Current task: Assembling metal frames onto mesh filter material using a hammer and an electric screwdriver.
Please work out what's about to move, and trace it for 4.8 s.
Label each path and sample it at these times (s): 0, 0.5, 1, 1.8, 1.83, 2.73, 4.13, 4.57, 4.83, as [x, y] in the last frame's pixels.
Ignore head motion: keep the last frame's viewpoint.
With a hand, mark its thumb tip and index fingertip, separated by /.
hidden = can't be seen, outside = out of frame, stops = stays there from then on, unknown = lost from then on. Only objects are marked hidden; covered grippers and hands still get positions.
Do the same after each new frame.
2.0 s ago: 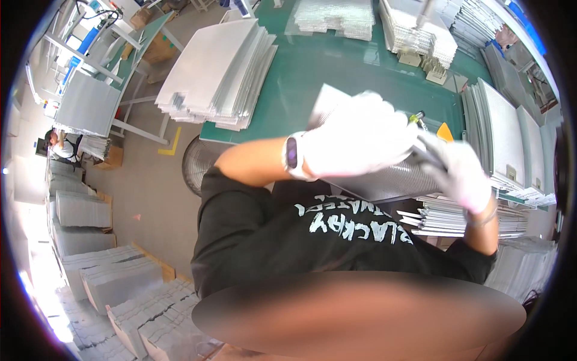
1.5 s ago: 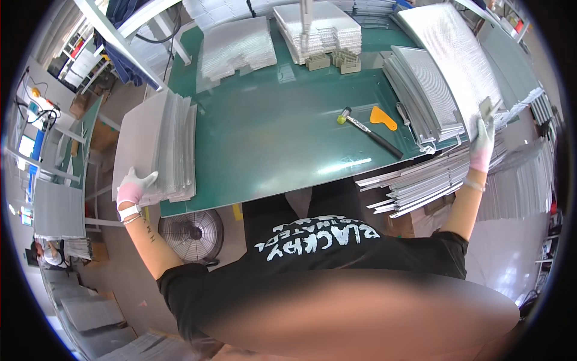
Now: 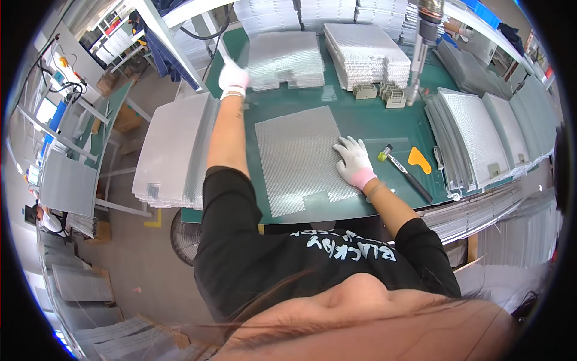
notched metal mesh sheet: [284, 54] [283, 96] [301, 150] [302, 157] [302, 156] [307, 156] hidden hidden hidden
notched metal mesh sheet: [365, 42] [365, 42] [365, 42] [365, 42] [365, 42] [351, 40] [309, 157] [310, 160] [311, 173]
left hand: [248, 67]/[225, 60] [232, 123]/[230, 110] [280, 191]/[262, 182] [277, 189]/[258, 176] [276, 187]/[258, 173] [283, 192]/[273, 172] [293, 192]/[274, 172] [290, 191]/[284, 166] [299, 210]/[290, 186]
right hand: [344, 161]/[340, 146] [353, 147]/[347, 136] [345, 166]/[351, 136] [344, 165]/[346, 151] [345, 162]/[345, 150] [372, 33]/[389, 32] [347, 182]/[356, 157] [363, 109]/[363, 101] [366, 98]/[365, 92]

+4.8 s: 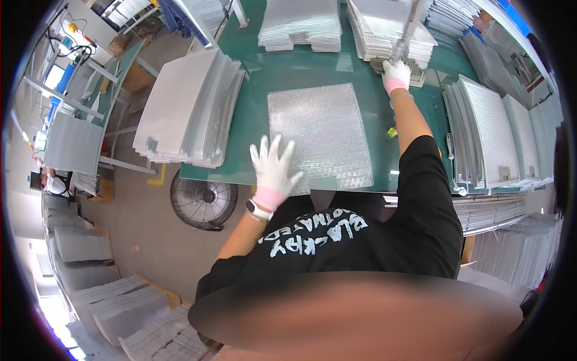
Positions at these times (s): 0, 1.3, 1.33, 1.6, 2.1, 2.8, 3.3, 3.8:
notched metal mesh sheet: [319, 137] [317, 149] [318, 149] [319, 149] [323, 147] [331, 163] [335, 161] [334, 156]
gray-green plastic latch: hidden [320, 202] [320, 202] [319, 204] [325, 197] [354, 210] [342, 205] [336, 199]
left hand: [301, 174]/[294, 148] [313, 201]/[316, 208] [313, 200]/[316, 207] [313, 200]/[317, 201] [329, 189]/[337, 172] [351, 197]/[360, 176] [319, 158]/[326, 141] [267, 120]/[277, 117]
right hand: [387, 73]/[387, 67] [338, 194]/[333, 200] [339, 195]/[334, 201] [339, 196]/[334, 201] [333, 198]/[323, 201] [363, 198]/[358, 199] [345, 228]/[344, 228] [371, 166]/[385, 151]

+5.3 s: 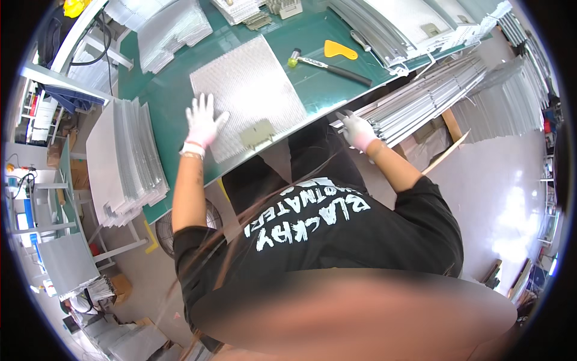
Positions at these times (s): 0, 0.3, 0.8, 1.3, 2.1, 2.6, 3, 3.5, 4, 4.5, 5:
notched metal mesh sheet: [246, 95] [247, 83] [247, 83] [247, 83] [240, 94] [217, 82] [211, 91] [209, 91] [208, 95] [203, 104] [206, 102]
gray-green plastic latch: [257, 134] [250, 119] [250, 119] [250, 119] [236, 137] [228, 112] [224, 119] [221, 120] [220, 122] [222, 128] [224, 125]
aluminum frame strip: hidden hidden [344, 121] [322, 177] [341, 179] [328, 172] [327, 171] [324, 168] [327, 168] [333, 162] [324, 152]
left hand: [228, 114]/[210, 92] [276, 147]/[278, 128] [289, 143]/[294, 136] [144, 203]/[163, 196] [271, 130]/[281, 121] [260, 86]/[267, 81] [267, 89]/[269, 86] [255, 91]/[256, 87] [253, 92]/[256, 87] [258, 97]/[264, 93] [175, 157]/[185, 142]
right hand: [348, 129]/[339, 117] [349, 126]/[349, 125] [294, 189]/[288, 181] [449, 77]/[443, 78] [305, 117]/[300, 99] [295, 116]/[288, 100] [289, 120]/[285, 101] [288, 118]/[282, 102] [287, 120]/[283, 101] [265, 99]/[259, 89] [261, 89]/[264, 87]

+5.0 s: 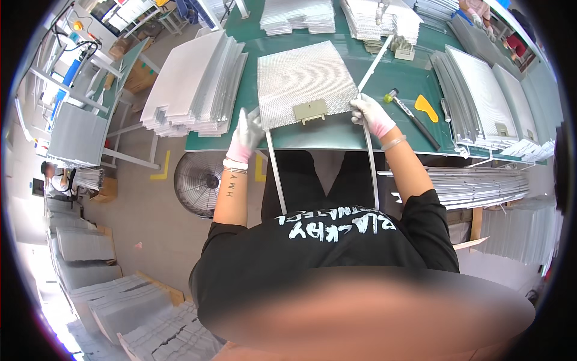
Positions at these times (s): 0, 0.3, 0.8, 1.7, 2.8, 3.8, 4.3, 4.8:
notched metal mesh sheet: [305, 83] [313, 72] [289, 35] outside [313, 80] [322, 156] [324, 163] [320, 153]
gray-green plastic latch: [310, 110] [323, 104] [311, 96] [309, 48] [314, 121] [306, 114] stops
aluminum frame strip: [374, 180] [380, 177] [323, 186] [319, 123] [360, 125] [340, 115] [338, 119] [335, 118]
left hand: [252, 109]/[266, 104] [271, 118]/[265, 102] [233, 123]/[202, 98] [249, 62]/[244, 53] [265, 103]/[262, 94] [280, 158]/[290, 147] [269, 148]/[274, 144] [273, 145]/[273, 141]
right hand: [354, 101]/[356, 101] [371, 99]/[364, 90] [372, 84]/[365, 66] [372, 54]/[373, 45] [369, 94]/[369, 84] [407, 172]/[407, 165] [408, 176]/[410, 166] [411, 133]/[401, 126]

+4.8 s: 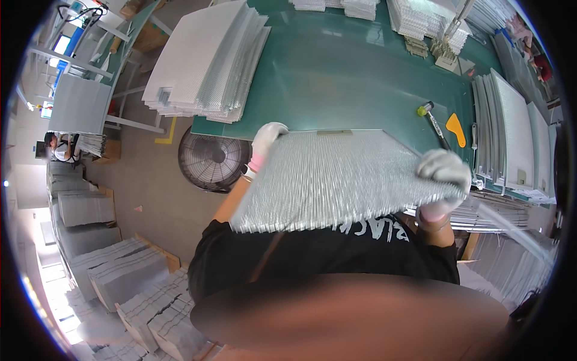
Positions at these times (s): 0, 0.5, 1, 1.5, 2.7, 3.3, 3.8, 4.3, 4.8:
notched metal mesh sheet: [341, 179] [335, 88] [336, 74] [336, 80] [350, 93] [341, 97] [339, 88] [340, 95] [359, 96]
gray-green plastic latch: [334, 132] [335, 129] [334, 123] [334, 126] [341, 141] [333, 146] [333, 140] [335, 142] [306, 102]
aluminum frame strip: [362, 130] [347, 134] [349, 129] [346, 132] [342, 147] [332, 152] [332, 147] [334, 147] [427, 100]
left hand: [287, 137]/[287, 131] [279, 96]/[269, 68] [310, 125]/[271, 102] [272, 78]/[264, 57] [265, 52]/[264, 42] [269, 45]/[223, 31] [251, 36]/[236, 21] [251, 42]/[239, 28] [391, 51]/[421, 37]
right hand: [444, 193]/[435, 174] [439, 53]/[438, 73] [438, 45]/[434, 52] [439, 48]/[438, 69] [424, 64]/[393, 26] [397, 60]/[361, 35] [398, 57]/[357, 31] [400, 55]/[367, 27] [440, 145]/[445, 141]

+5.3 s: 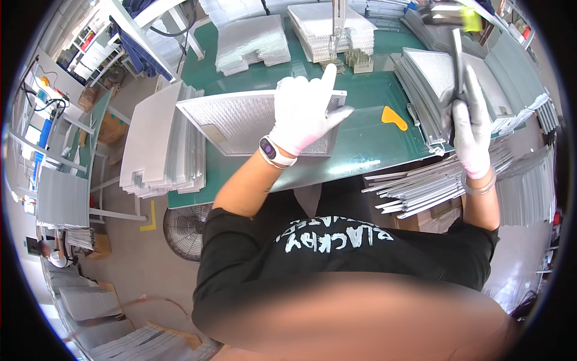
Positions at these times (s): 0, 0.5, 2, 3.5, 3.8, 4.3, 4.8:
notched metal mesh sheet: [257, 122] [258, 121] [256, 116] hidden [269, 141] [302, 184] [326, 197]
gray-green plastic latch: [214, 134] [215, 131] [214, 123] hidden hidden [280, 152] [317, 180]
aluminum frame strip: [200, 129] [203, 129] [201, 119] hidden [222, 131] [278, 143] [324, 172]
black-handled hammer: [458, 72] [392, 105] [375, 130] stops
electric screwdriver with screw feeder: [340, 14] [340, 14] [338, 5] [310, 51] [340, 26] [342, 43] [326, 77]
left hand: [346, 112]/[335, 68] [344, 108]/[332, 67] [349, 100]/[340, 88] [332, 127]/[322, 118] [299, 184]/[288, 183] [281, 170]/[271, 153] [315, 179]/[304, 174]
right hand: [452, 106]/[451, 68] [414, 126]/[405, 94] outside outside/[260, 13] outside outside [319, 39]/[311, 44]

